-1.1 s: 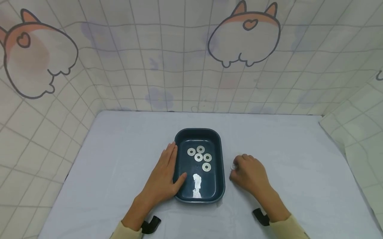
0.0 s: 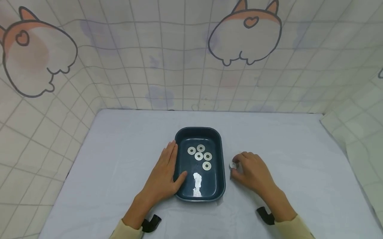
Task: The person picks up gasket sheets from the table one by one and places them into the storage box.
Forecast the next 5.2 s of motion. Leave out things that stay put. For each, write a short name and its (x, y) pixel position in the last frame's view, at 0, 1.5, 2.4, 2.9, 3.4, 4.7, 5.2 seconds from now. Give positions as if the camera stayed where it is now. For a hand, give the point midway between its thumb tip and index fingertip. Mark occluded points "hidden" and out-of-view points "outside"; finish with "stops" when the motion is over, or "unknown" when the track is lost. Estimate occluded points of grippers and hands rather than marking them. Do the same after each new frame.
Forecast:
silver metal ring gasket: (233, 165) (230, 157) (212, 153) (204, 154) (198, 153) (190, 161) (190, 161)
right hand: (233, 164) (227, 156) (211, 153) (203, 153) (197, 152) (200, 149) (213, 145)

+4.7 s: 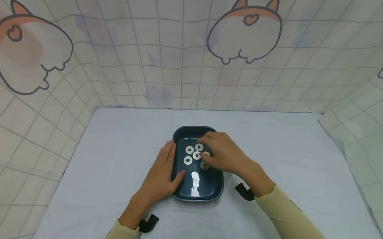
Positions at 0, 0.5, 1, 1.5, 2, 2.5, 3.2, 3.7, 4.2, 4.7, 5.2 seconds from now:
right hand: (198, 148) (212, 144) (225, 143) (232, 148) (237, 152) (237, 153) (237, 155) (240, 158) stops

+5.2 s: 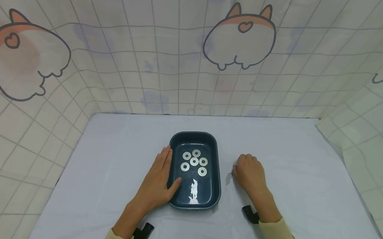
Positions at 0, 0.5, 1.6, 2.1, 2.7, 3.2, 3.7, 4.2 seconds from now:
silver metal ring gasket: (238, 163) (238, 163) (231, 160) (222, 159) (211, 160) (202, 162) (196, 166) (194, 168)
right hand: (237, 164) (238, 163) (229, 160) (220, 158) (209, 159) (200, 162) (194, 165) (192, 166)

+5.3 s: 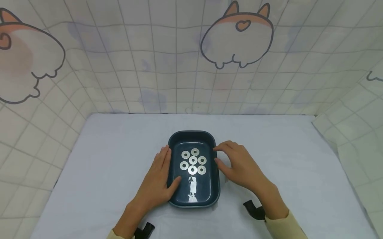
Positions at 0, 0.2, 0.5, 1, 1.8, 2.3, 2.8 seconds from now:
right hand: (213, 154) (219, 154) (223, 154) (228, 156) (232, 155) (230, 155) (229, 155)

